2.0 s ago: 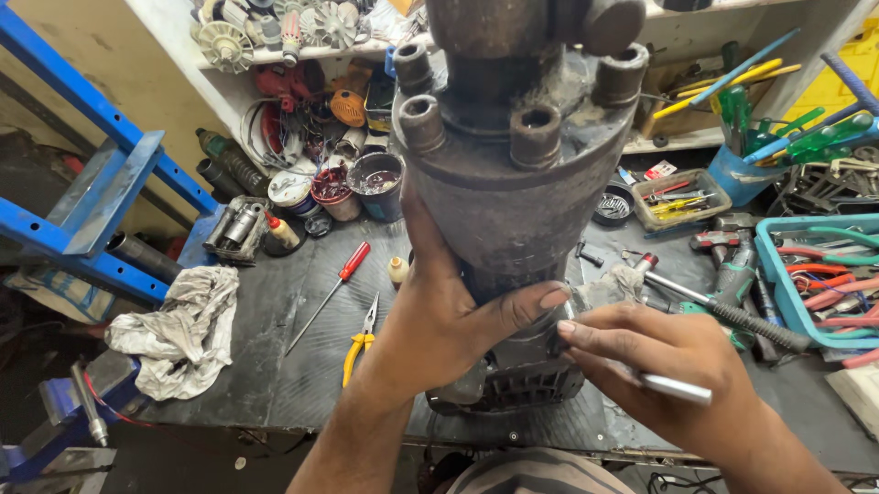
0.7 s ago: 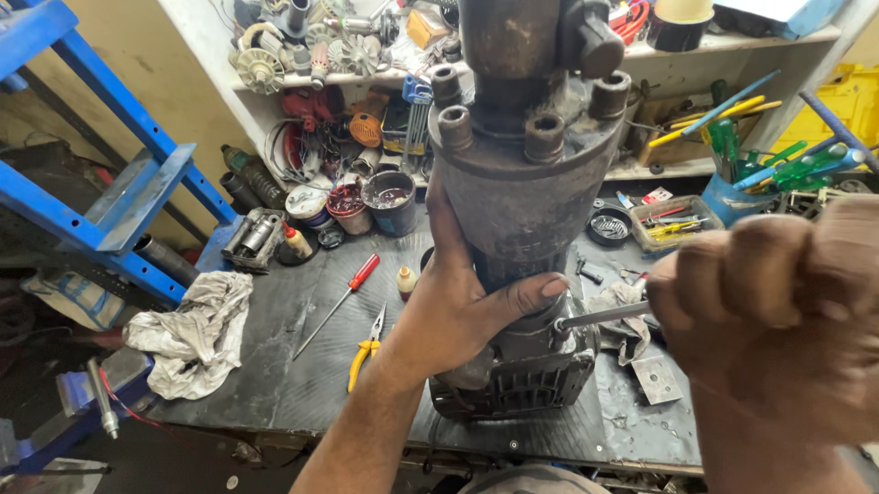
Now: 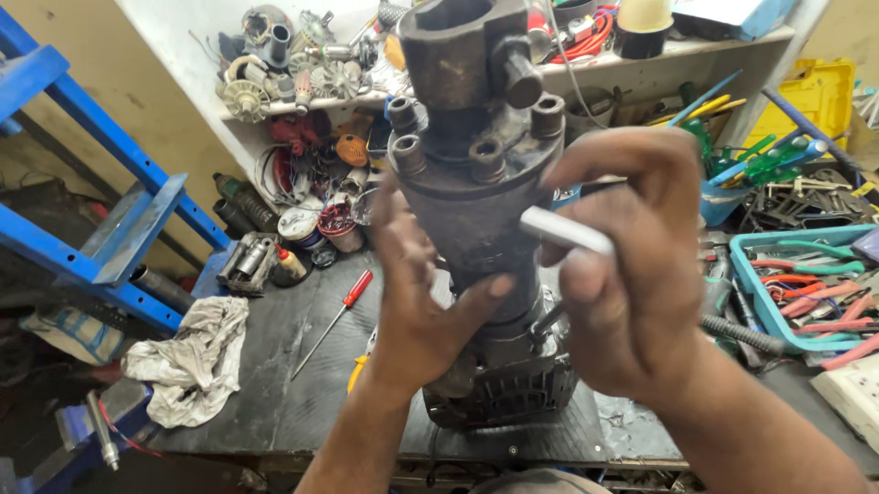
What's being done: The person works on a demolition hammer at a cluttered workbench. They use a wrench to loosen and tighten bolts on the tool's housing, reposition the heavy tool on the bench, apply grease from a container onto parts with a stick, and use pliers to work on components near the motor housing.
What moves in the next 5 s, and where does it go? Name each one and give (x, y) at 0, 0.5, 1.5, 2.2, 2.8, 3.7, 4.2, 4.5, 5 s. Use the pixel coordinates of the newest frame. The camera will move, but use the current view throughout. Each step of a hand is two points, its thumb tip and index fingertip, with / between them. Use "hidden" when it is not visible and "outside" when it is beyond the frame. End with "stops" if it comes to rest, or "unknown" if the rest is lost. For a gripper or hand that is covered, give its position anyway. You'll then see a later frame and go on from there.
large dark demolition hammer: (488, 240) (483, 162) (440, 178) (468, 196) (469, 192) (474, 216) (499, 205) (475, 220) (484, 219)
silver L-shaped hex key: (556, 247) (559, 244) (664, 292) hidden hidden (664, 295) (584, 276) (613, 272) (606, 273)
left hand: (508, 282)/(398, 171) (615, 244)/(543, 222) (696, 213)/(830, 117) (714, 331)/(844, 227) (646, 358)/(626, 301) (699, 347)/(711, 284) (561, 262)/(544, 196) (648, 333)/(619, 197) (593, 298)/(599, 226)
right hand: (577, 244)/(549, 225) (549, 256)/(522, 185) (508, 253)/(502, 217) (539, 249)/(487, 228) (504, 260)/(475, 249) (545, 248)/(492, 233) (565, 242)/(492, 227) (512, 284)/(501, 236) (566, 258)/(502, 208)

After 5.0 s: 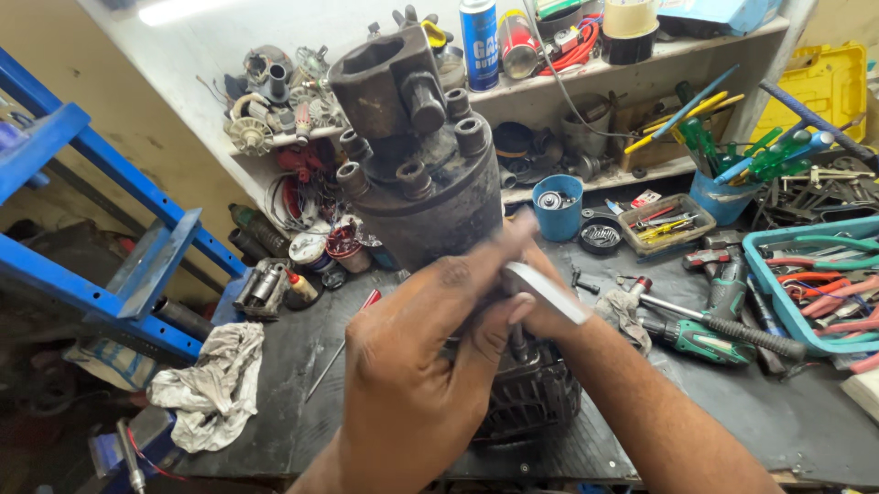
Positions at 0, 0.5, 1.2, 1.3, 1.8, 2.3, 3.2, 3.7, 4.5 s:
large dark demolition hammer: (446, 236) (434, 226) (443, 203) (439, 195) (434, 213) (442, 225) (450, 228) (436, 183) (438, 207)
silver L-shaped hex key: (522, 285) (501, 267) (514, 327) (521, 332) (493, 283) hidden hidden hidden hidden
left hand: (516, 310)/(508, 240) (498, 282)/(490, 228) (534, 272)/(538, 258) (534, 263)/(533, 256) (426, 304)/(476, 279) (607, 359)/(542, 278) (518, 338)/(561, 242) (453, 227)/(462, 187) (199, 213)/(363, 243)
right hand: (523, 271)/(467, 225) (500, 256)/(457, 239) (488, 265)/(452, 233) (484, 255)/(449, 234) (499, 241)/(457, 240) (494, 243)/(449, 240) (480, 262)/(462, 271) (468, 236)/(455, 232) (482, 237)/(484, 246)

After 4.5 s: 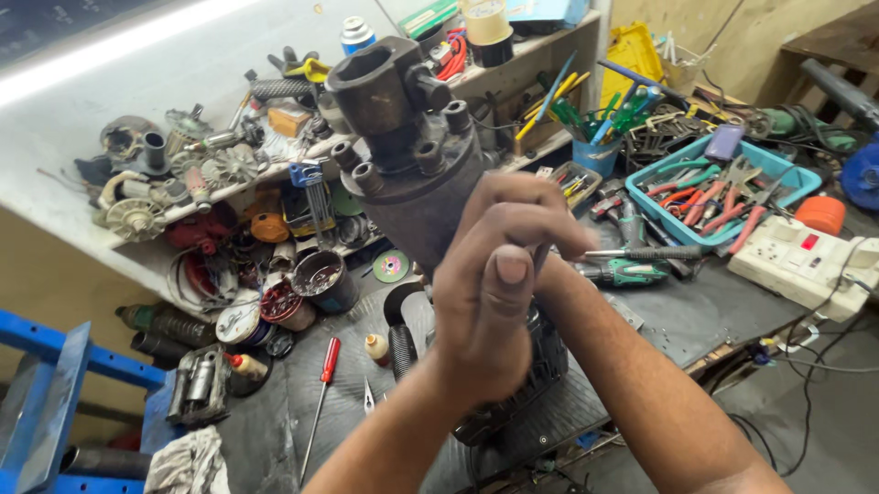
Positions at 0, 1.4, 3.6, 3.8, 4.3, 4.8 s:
large dark demolition hammer: (433, 220) (414, 221) (467, 183) (396, 202) (421, 176) (434, 223)
silver L-shaped hex key: hidden (611, 276) hidden hidden (553, 224) (574, 193)
left hand: (500, 215)/(571, 216) (557, 267)/(566, 290) (663, 217)/(600, 214) (564, 189)/(548, 183) (485, 206)/(504, 176) (623, 217)/(566, 160)
right hand: (484, 233)/(488, 240) (490, 244)/(458, 229) (494, 195)/(475, 203) (482, 227)/(440, 230) (464, 254)/(440, 228) (491, 242)/(476, 246)

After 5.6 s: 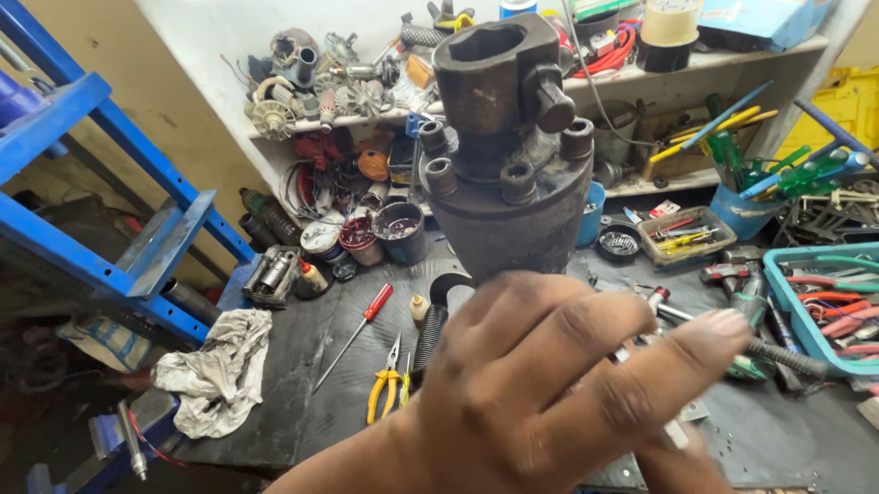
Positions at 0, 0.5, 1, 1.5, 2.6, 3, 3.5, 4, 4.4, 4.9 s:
large dark demolition hammer: (511, 240) (482, 244) (455, 227) (462, 236) (495, 240) (470, 198) (507, 259) (553, 284) (540, 282) (508, 293)
silver L-shaped hex key: (646, 391) (561, 354) hidden hidden (552, 332) (572, 321) (337, 334) (351, 376) (368, 384) (368, 384)
left hand: (684, 414)/(699, 339) (573, 294)/(617, 286) outside (688, 354)/(700, 256) (681, 389)/(651, 380) (661, 227)/(693, 328) (333, 369)/(351, 338) (416, 364)/(410, 349) (451, 350)/(441, 338) (435, 362)/(405, 331)
right hand: (544, 367)/(539, 306) (548, 407)/(544, 317) (553, 414)/(562, 304) (545, 401)/(562, 289) (544, 402)/(562, 280) (539, 405)/(558, 287) (550, 394)/(562, 293) (557, 389)/(557, 306) (546, 402)/(554, 301) (538, 417)/(554, 317)

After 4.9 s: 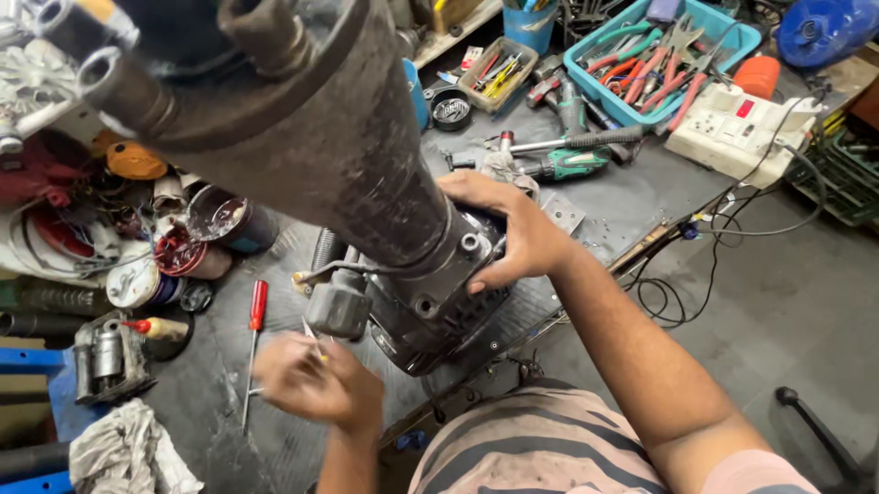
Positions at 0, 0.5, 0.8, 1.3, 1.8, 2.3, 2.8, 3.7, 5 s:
large dark demolition hammer: (378, 199) (397, 187) (397, 184) (372, 168) (375, 211) (384, 237) (367, 226) (344, 187) (380, 177)
red-tipped metal mallet with black grip: (570, 141) (570, 141) (573, 141) (601, 227) (425, 365) (421, 376) (329, 390) hidden (457, 384)
left hand: (349, 315)/(297, 307) (476, 304)/(384, 263) (460, 284)/(377, 247) (463, 301)/(355, 249) (456, 343)/(375, 300) (356, 321)/(323, 314) (326, 342)/(304, 335) (437, 368)/(428, 354) (478, 395)/(451, 381)
right hand: (474, 294)/(435, 195) (539, 167)/(541, 124) (569, 149)/(585, 131) (581, 268)/(561, 261) (489, 357)/(489, 318) (522, 296)/(466, 171) (502, 295)/(444, 184) (476, 276)/(428, 174) (482, 269)/(430, 179)

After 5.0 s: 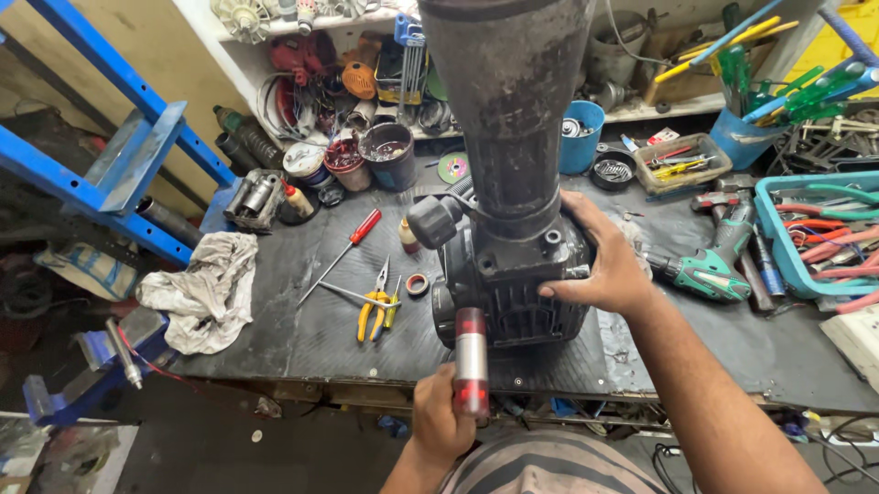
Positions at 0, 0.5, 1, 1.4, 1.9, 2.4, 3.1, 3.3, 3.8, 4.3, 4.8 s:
large dark demolition hammer: (512, 172) (523, 189) (519, 197) (508, 199) (504, 197) (510, 196) (556, 216) (565, 227) (506, 220) (491, 125) (480, 94)
silver L-shaped hex key: (360, 295) (360, 295) (360, 295) (360, 295) (360, 295) (360, 295) (360, 295) (336, 283) (283, 227) (508, 213) (591, 140)
red-tipped metal mallet with black grip: (464, 373) (472, 376) (509, 370) (585, 368) (586, 408) (512, 384) (254, 326) (285, 305) stops
left hand: (474, 396)/(461, 369) (480, 389)/(477, 381) (509, 403)/(495, 383) (536, 405)/(533, 393) (536, 404)/(532, 399) (486, 400)/(479, 388) (347, 304)/(348, 280) (380, 299)/(385, 284) (142, 171)/(170, 149) (463, 191)/(506, 174) (643, 156)/(666, 116)
right hand: (545, 293)/(551, 197) (547, 306)/(559, 207) (556, 320)/(564, 207) (556, 323)/(560, 214) (557, 325)/(556, 213) (561, 324)/(565, 215) (546, 320)/(562, 249) (541, 328)/(561, 242) (515, 326)/(541, 217) (512, 291)/(540, 190) (521, 273)/(542, 187)

